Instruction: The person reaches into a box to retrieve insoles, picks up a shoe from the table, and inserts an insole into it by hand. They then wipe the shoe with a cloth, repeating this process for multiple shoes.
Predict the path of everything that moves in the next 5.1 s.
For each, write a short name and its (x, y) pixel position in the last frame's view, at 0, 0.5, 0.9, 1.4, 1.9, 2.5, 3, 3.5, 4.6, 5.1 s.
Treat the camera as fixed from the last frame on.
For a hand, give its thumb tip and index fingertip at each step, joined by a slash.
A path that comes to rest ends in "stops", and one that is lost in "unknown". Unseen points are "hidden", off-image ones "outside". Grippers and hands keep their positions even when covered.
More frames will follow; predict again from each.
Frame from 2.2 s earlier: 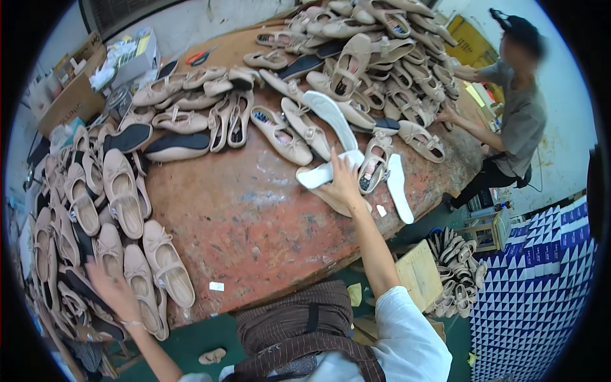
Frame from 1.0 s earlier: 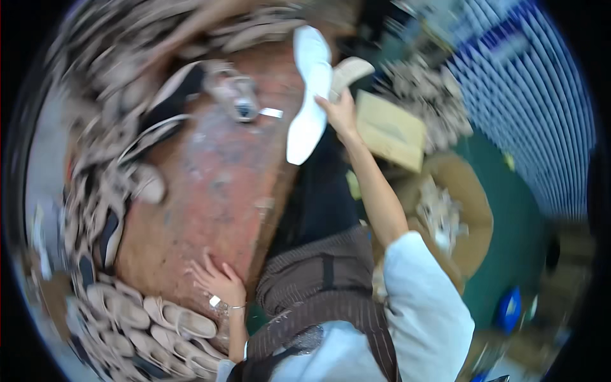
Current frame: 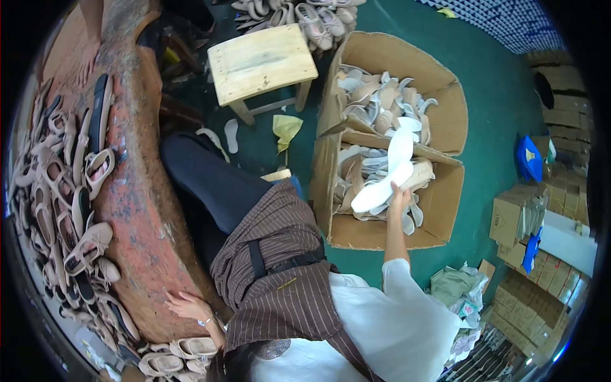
beige insole with white underside: (231, 135) (231, 135) (233, 139) (200, 99) (138, 20) (97, 59) stops
bunch of beige flat shoes: hidden hidden hidden hidden hidden hidden hidden (37, 155) hidden (64, 308)
left hand: (179, 291)/(165, 293) (146, 189)/(121, 178) (153, 200)/(128, 190) (170, 193)/(152, 183) (157, 162)/(138, 149) (155, 161)/(139, 148) unknown
right hand: (391, 182)/(398, 178) (266, 144)/(258, 140) (238, 143)/(238, 141) (231, 138)/(227, 126) (152, 57)/(152, 32) (115, 50)/(111, 57) (43, 100)/(49, 95) (31, 127)/(39, 128) (28, 153)/(35, 155) (51, 290)/(40, 299)

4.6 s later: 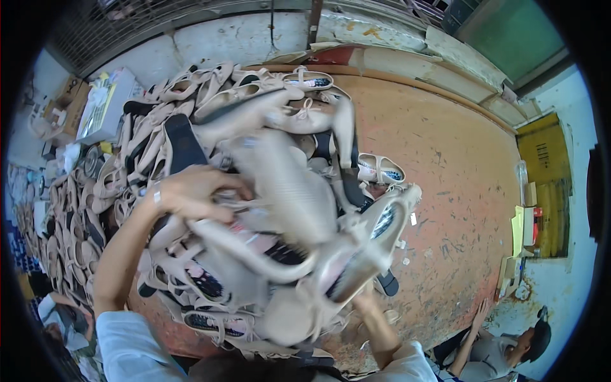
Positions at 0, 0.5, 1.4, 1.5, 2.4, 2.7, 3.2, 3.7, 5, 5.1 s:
bunch of beige flat shoes: (296, 234) (121, 246) hidden hidden hidden hidden hidden hidden hidden hidden
bunch of beige flat shoes: hidden (365, 195) (365, 195) (366, 189) (277, 241) (178, 243) (139, 236) hidden hidden hidden
beige flat shoe with black sole: (386, 280) (386, 280) (386, 280) (386, 280) (386, 280) (386, 280) (386, 280) (372, 257) hidden hidden
bunch of beige flat shoes: hidden hidden hidden hidden hidden hidden (272, 244) (272, 244) (115, 289) (94, 270)
left hand: (224, 222)/(236, 189) (90, 223)/(97, 207) (344, 155)/(345, 122) (366, 154)/(357, 130) (210, 215)/(221, 191) (109, 237)/(115, 225) (93, 200)/(99, 196) (307, 304)/(330, 276) (87, 264)/(84, 241) (67, 237)/(64, 213)
right hand: (333, 292)/(332, 260) (148, 328)/(122, 299) (358, 208)/(381, 206) (356, 211)/(379, 209) (224, 321)/(235, 271) (123, 321)/(117, 277) (176, 313)/(166, 294) (371, 276)/(377, 270) (152, 336)/(148, 324) (113, 300)/(111, 295)

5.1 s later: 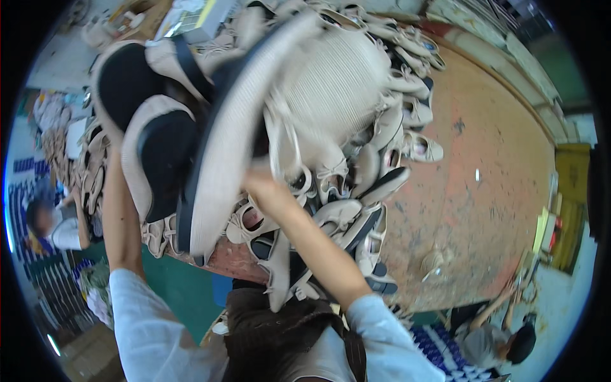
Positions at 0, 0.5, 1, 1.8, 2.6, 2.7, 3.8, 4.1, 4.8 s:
bunch of beige flat shoes: (234, 129) (249, 118) (277, 143) (277, 143) hidden hidden hidden hidden hidden
bunch of beige flat shoes: hidden (341, 255) (331, 264) (323, 247) (357, 249) (362, 248) hidden hidden hidden
beige flat shoe with bow and strap: hidden hidden hidden hidden hidden hidden (331, 268) (331, 268) (324, 282)
beige flat shoe with black sole: hidden hidden hidden hidden hidden hidden (323, 294) (314, 294) (327, 308)
left hand: (173, 100)/(181, 70) (180, 75)/(193, 48) (160, 170)/(130, 144) (267, 263)/(274, 262) (310, 266)/(323, 264) (311, 266)/(326, 263) (181, 91)/(152, 83) (312, 283)/(325, 277) (332, 276)/(329, 267)
right hand: (234, 178)/(223, 176) (275, 121)/(289, 123) (384, 276)/(394, 277) (368, 241)/(389, 235) (392, 260)/(417, 230) (396, 259)/(421, 229) (338, 287)/(346, 272) (326, 302)/(333, 284) (335, 319)/(337, 307)

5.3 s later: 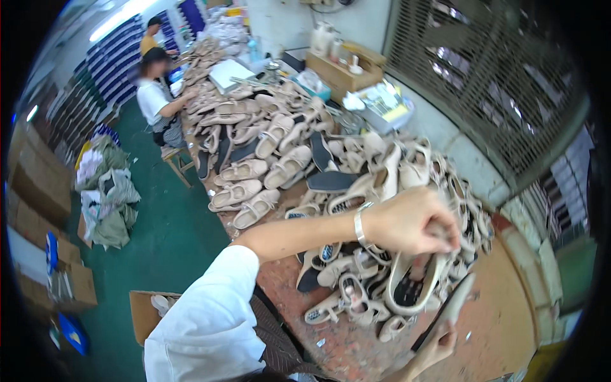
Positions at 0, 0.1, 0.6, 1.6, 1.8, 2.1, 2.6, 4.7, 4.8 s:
beige flat shoe with bow and strap: (420, 267) (441, 178) (390, 184) hidden hidden hidden hidden hidden hidden
beige flat shoe with black sole: (446, 311) (465, 265) (407, 218) hidden hidden hidden hidden hidden hidden
large bundle of beige insoles: hidden hidden hidden (214, 371) (214, 371) (214, 371) (205, 367) outside outside
left hand: (432, 254)/(438, 249) (442, 210)/(448, 207) (397, 181)/(411, 149) (265, 377)/outside outside outside outside (265, 329)/(284, 339) (264, 325)/(283, 336)
right hand: (439, 325)/(446, 320) (457, 281)/(464, 275) (400, 232)/(408, 218) (207, 366)/(205, 362) (215, 372)/(209, 368) (222, 374)/outside (228, 371)/(230, 381) outside outside

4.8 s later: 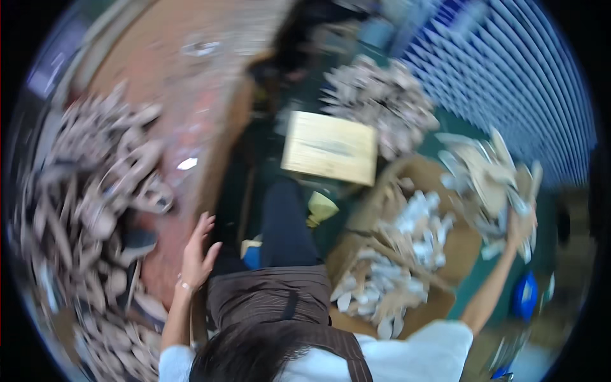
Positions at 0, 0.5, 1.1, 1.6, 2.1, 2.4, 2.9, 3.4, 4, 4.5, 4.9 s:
beige insole with white underside: hidden (190, 51) (190, 51) (190, 51) outside (181, 243) (179, 243) (165, 238) (169, 298) (171, 305) (175, 302)
large bundle of beige insoles: (492, 186) outside (118, 136) (123, 141) stops
beige flat shoe with bow and strap: hidden (148, 314) (157, 311) (157, 314) (166, 342) (168, 330) (177, 305) (172, 308) stops
left hand: (218, 247)/(204, 214) (185, 313)/(163, 304) (186, 317)/(169, 320) (173, 321)/(159, 326) (179, 362)/(179, 358) (187, 357)/(183, 342) (177, 338)/(181, 328) (184, 330)/(175, 335) (195, 327)/(178, 332) (193, 326)/(179, 330) (186, 324)/(182, 329)
right hand: (513, 196)/(523, 195) outside (157, 151)/(139, 129) (208, 60)/(204, 52) (212, 1)/outside (189, 217)/(181, 219) (188, 260)/(167, 253) (157, 237)/(154, 228) (186, 312)/(182, 318) (185, 319)/(181, 321) (185, 317)/(186, 315)

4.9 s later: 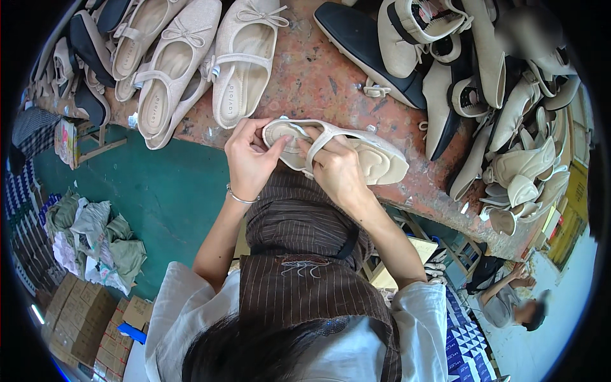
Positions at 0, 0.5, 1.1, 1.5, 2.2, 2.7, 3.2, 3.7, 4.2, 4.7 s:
beige insole with white underside: (344, 153) (349, 163) (359, 154) (362, 157) hidden hidden hidden hidden hidden hidden
beige flat shoe with bow and strap: (334, 150) (335, 153) (356, 146) (354, 130) (354, 129) (358, 133) (344, 120) hidden hidden hidden
beige insole with white underside: hidden hidden hidden hidden (525, 154) (525, 154) (525, 154) (524, 139) (473, 202) (430, 186)
beige flat shoe with bow and strap: hidden hidden hidden hidden hidden hidden outside outside outside (331, 125)
left hand: (286, 136)/(273, 121) (276, 121)/(269, 127) (327, 206)/(316, 202) (329, 202)/(336, 176) (331, 198)/(336, 175) (337, 199)/(342, 179) (335, 183)/(337, 164) unknown
right hand: (307, 150)/(308, 148) (309, 172)/(293, 149) (372, 127)/(402, 91) (350, 167)/(347, 152) (344, 142)/(352, 124) (354, 143)/(374, 118) (332, 127)/(341, 102) (521, 147)/(537, 160) (509, 194)/(498, 157) (457, 178)/(432, 154)

